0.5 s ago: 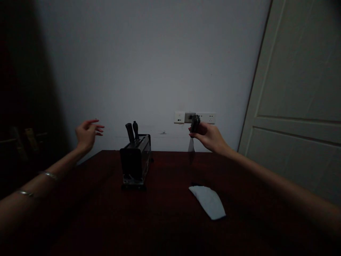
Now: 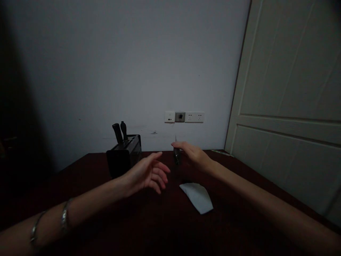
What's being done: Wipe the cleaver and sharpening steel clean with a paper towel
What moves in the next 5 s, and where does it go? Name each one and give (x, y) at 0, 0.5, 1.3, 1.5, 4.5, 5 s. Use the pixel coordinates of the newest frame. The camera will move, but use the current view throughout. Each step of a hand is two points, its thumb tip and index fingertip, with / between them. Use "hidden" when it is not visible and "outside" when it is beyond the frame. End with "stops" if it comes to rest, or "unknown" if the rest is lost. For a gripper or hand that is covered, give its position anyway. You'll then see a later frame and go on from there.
cleaver with black handle: (176, 151) (174, 148) (169, 149) (169, 148) (180, 161) (183, 165)
white paper towel with dark edge: (198, 196) (198, 196) (198, 196) (198, 196) (160, 136) (179, 153)
left hand: (161, 152)/(168, 171) (175, 167)/(184, 176) (176, 171)/(178, 177) (178, 171)/(179, 177) (165, 137)/(164, 136) (179, 156)/(183, 151)
right hand: (182, 154)/(172, 147) (175, 169)/(167, 159) (179, 152)/(178, 147) (180, 149)/(175, 159) (185, 160)/(188, 172) (186, 162)/(189, 174)

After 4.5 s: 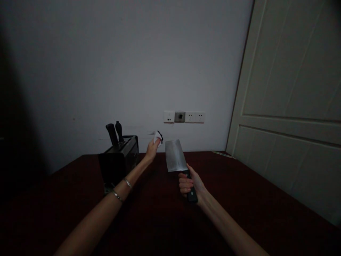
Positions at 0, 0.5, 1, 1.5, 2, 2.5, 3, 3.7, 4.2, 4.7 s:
cleaver with black handle: (180, 165) (182, 170) (182, 171) (182, 172) (182, 172) (182, 171) stops
white paper towel with dark edge: (158, 137) (178, 156) (178, 156) (180, 158) (180, 158) (178, 156) (177, 151) (180, 155) (175, 150) (172, 146)
left hand: (163, 139)/(163, 138) (178, 159)/(183, 154) (181, 163)/(181, 150) (183, 166)/(183, 153) (184, 166)/(183, 152) (183, 164)/(181, 150) (181, 159)/(181, 147) (184, 163)/(183, 150) (179, 157)/(177, 145) (176, 153)/(175, 142)
right hand: (185, 164)/(188, 177) (186, 166)/(189, 180) (186, 167)/(188, 182) (186, 168)/(189, 182) (186, 168)/(189, 183) stops

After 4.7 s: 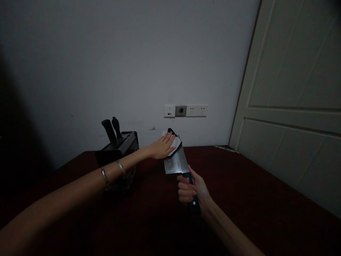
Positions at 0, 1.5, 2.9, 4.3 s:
cleaver with black handle: (180, 166) (182, 168) (182, 169) (186, 160)
white paper towel with dark edge: (172, 142) (181, 153) (178, 151) (164, 159)
left hand: (176, 149)/(175, 137) (184, 159)/(184, 146) (181, 157)/(183, 144) (164, 158)/(163, 158)
right hand: (186, 165)/(190, 183) (186, 167)/(190, 183) (184, 166)/(188, 185) (192, 160)/(193, 176)

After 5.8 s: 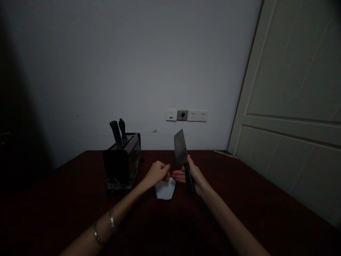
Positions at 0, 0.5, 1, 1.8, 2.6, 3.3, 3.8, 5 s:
cleaver with black handle: (184, 159) (183, 158) (180, 159) (177, 160) (177, 159) (177, 158) (177, 155) (176, 154)
left hand: (171, 164)/(170, 178) (170, 167)/(178, 173) (167, 166)/(177, 173) (173, 166)/(180, 170) (175, 164)/(183, 170) (178, 162)/(184, 171) (177, 160)/(181, 170) (169, 158)/(176, 167)
right hand: (188, 156)/(183, 168) (186, 156)/(178, 166) (183, 157)/(174, 168) (183, 161)/(173, 169) (182, 161)/(175, 173) (182, 160)/(172, 171) (189, 162)/(178, 167) (173, 183)/(168, 178)

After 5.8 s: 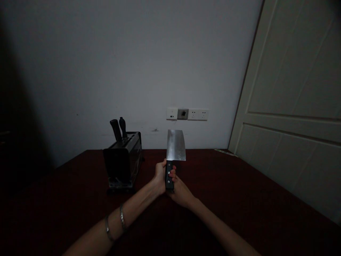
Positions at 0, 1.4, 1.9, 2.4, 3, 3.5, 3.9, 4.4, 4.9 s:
cleaver with black handle: (174, 155) (171, 162) (176, 158) (175, 148) (175, 156) (173, 173) (172, 175) (169, 177) (171, 182)
white paper towel with dark edge: hidden (170, 152) (177, 135) (175, 155) (174, 163) (174, 157) (176, 147) (169, 150) (167, 159)
left hand: (167, 160)/(174, 166) (164, 165)/(172, 173) (166, 161)/(174, 174) (164, 158)/(172, 173) (167, 165)/(173, 178) (163, 176)/(171, 190) (161, 177)/(169, 193) (159, 179)/(166, 193) (160, 185)/(168, 199)
right hand: (167, 191)/(162, 185) (182, 162)/(167, 150) (186, 144)/(172, 132) (189, 166)/(169, 159) (188, 171)/(168, 163) (179, 168)/(167, 158) (180, 155)/(170, 148) (176, 157)/(166, 151) (174, 163)/(167, 158)

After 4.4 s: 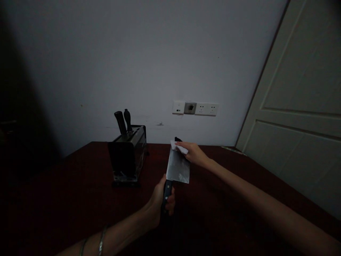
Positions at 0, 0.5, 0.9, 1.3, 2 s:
cleaver with black handle: (176, 174) (178, 179) (176, 176) (179, 180) (174, 177)
white paper towel with dark edge: (180, 147) (179, 155) (171, 175) (178, 152) (175, 167)
right hand: (183, 153)/(173, 147) (181, 160)/(174, 154) (173, 178)/(165, 173) (180, 157)/(173, 152) (177, 172)/(168, 165)

